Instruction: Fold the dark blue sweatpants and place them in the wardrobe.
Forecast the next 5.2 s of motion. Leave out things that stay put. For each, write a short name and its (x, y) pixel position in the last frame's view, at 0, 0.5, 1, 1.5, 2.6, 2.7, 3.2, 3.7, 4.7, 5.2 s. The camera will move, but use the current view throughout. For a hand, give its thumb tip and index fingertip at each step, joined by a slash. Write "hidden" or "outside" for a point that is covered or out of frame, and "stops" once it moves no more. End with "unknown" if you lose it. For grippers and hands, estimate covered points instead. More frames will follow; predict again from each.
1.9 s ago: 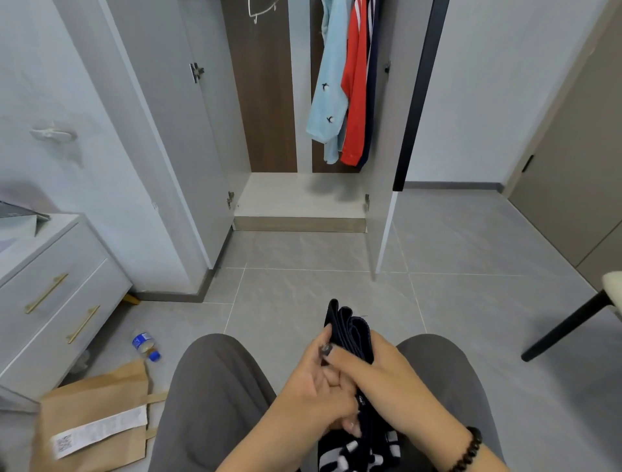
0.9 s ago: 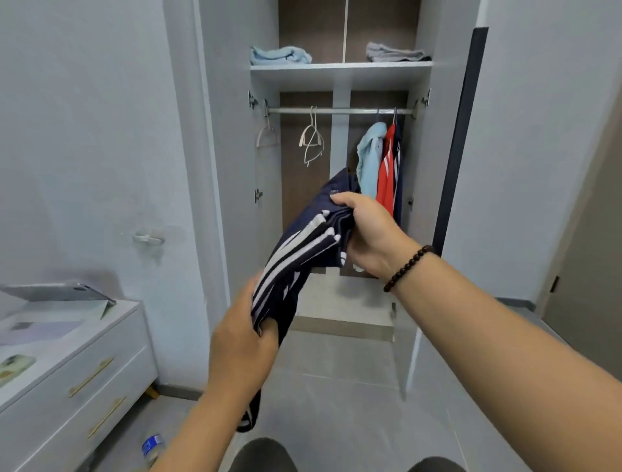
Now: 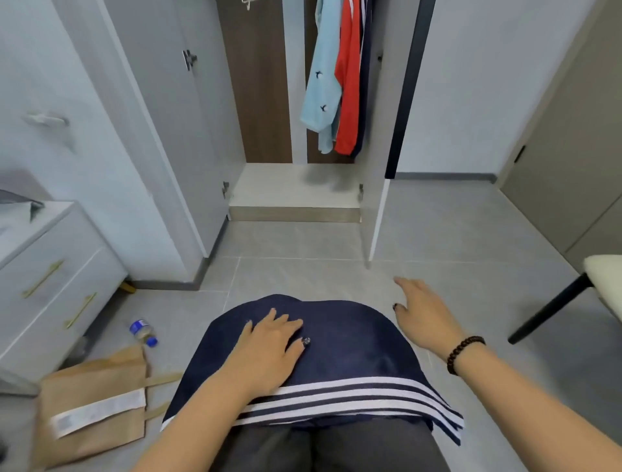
dark blue sweatpants with three white stripes: (316, 365) (287, 361) (282, 364) (219, 354) (326, 340) (330, 341) (351, 347) (363, 369) (330, 294) (281, 118)
left hand: (303, 336)/(301, 314) (232, 326)/(238, 333) (204, 383)/(218, 387) (54, 331)/(52, 346) (297, 326)/(292, 298) (293, 333)/(282, 302) (308, 350)/(310, 347) (338, 359)/(318, 311) (300, 285)/(304, 265) (248, 136)/(242, 134)
right hand: (396, 303)/(396, 277) (305, 342)/(314, 310) (296, 344)/(306, 309) (240, 353)/(258, 316) (364, 306)/(353, 289) (369, 311)/(360, 291) (410, 350)/(398, 329) (278, 290)/(292, 274) (316, 268)/(307, 275) (298, 103)/(297, 112)

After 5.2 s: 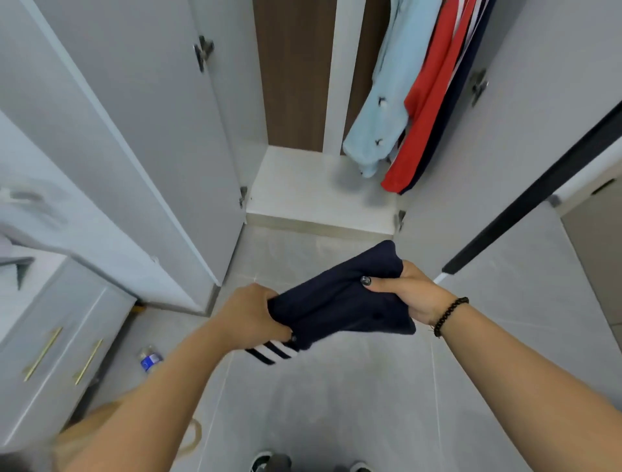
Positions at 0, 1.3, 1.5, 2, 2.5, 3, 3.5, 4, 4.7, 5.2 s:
dark blue sweatpants with three white stripes: (335, 300) outside outside outside outside outside outside outside outside outside

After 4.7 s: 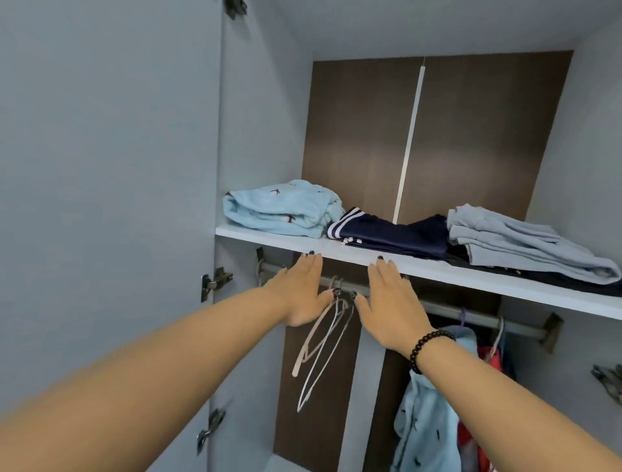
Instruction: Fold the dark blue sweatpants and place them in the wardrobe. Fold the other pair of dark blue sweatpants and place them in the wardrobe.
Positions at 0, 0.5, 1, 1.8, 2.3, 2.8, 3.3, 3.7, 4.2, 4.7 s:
left hand: (333, 291)/(319, 252) (134, 416)/(135, 334) unknown
right hand: (356, 291)/(370, 261) (212, 412)/(245, 341) unknown

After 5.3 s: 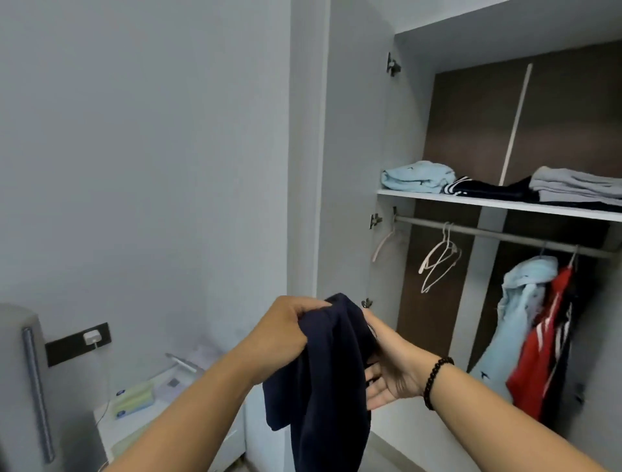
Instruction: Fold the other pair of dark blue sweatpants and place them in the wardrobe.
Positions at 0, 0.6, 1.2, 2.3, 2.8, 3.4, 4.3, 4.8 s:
dark blue sweatpants with two white stripes: (323, 384) (446, 361) (474, 371) (421, 378) (428, 369) (442, 382) (389, 352) (369, 348)
left hand: (316, 330)/(350, 325) (406, 328)/(404, 334) (427, 311)/(437, 299) (423, 354)/(451, 308) (414, 321)/(398, 306) (416, 293)/(390, 268) (419, 254)/(407, 252) (366, 287)/(384, 259)
right hand: (359, 307)/(344, 364) (469, 349)/(452, 325) (517, 368)/(524, 355) (444, 344)/(460, 345) (467, 309)/(489, 299) (527, 291)/(587, 295) (431, 250)/(423, 250) (415, 287)/(441, 276)

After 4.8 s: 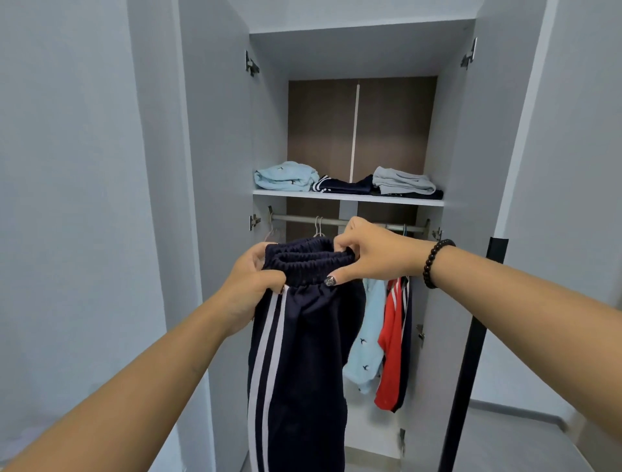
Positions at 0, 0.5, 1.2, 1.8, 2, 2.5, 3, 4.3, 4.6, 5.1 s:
dark blue sweatpants with two white stripes: (301, 355) (256, 383) (205, 445) outside outside outside outside outside outside outside
left hand: (279, 291)/(290, 259) (262, 306)/(263, 269) (212, 396)/(211, 351) outside outside outside outside outside outside outside
right hand: (326, 281)/(346, 266) (295, 270)/(300, 286) (210, 346)/(215, 343) (184, 401)/(180, 404) (184, 447)/(181, 458) outside outside outside outside outside

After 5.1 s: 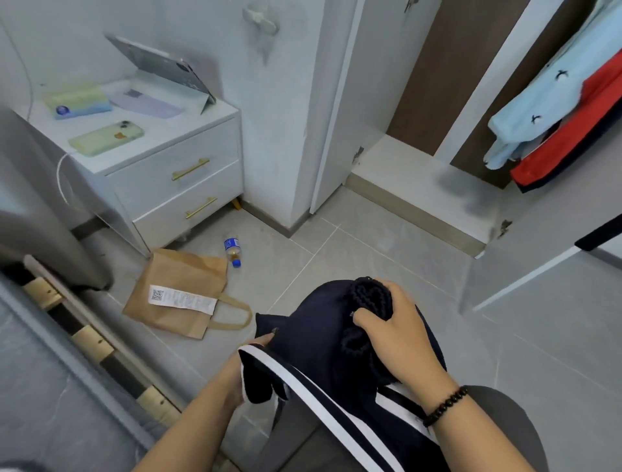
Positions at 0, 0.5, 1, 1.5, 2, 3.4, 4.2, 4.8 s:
dark blue sweatpants with two white stripes: (340, 375) (471, 401) outside outside outside (524, 258) (450, 446) (441, 436)
left hand: (274, 347)/(282, 353) (458, 277)/(472, 276) (536, 380)/(584, 433) (551, 435)/outside outside (509, 271)/(527, 201) outside (397, 400)/(391, 356)
right hand: (352, 311)/(357, 285) (530, 346)/(549, 310) outside outside/(606, 456) outside (613, 171)/outside outside (419, 420)/(429, 377)

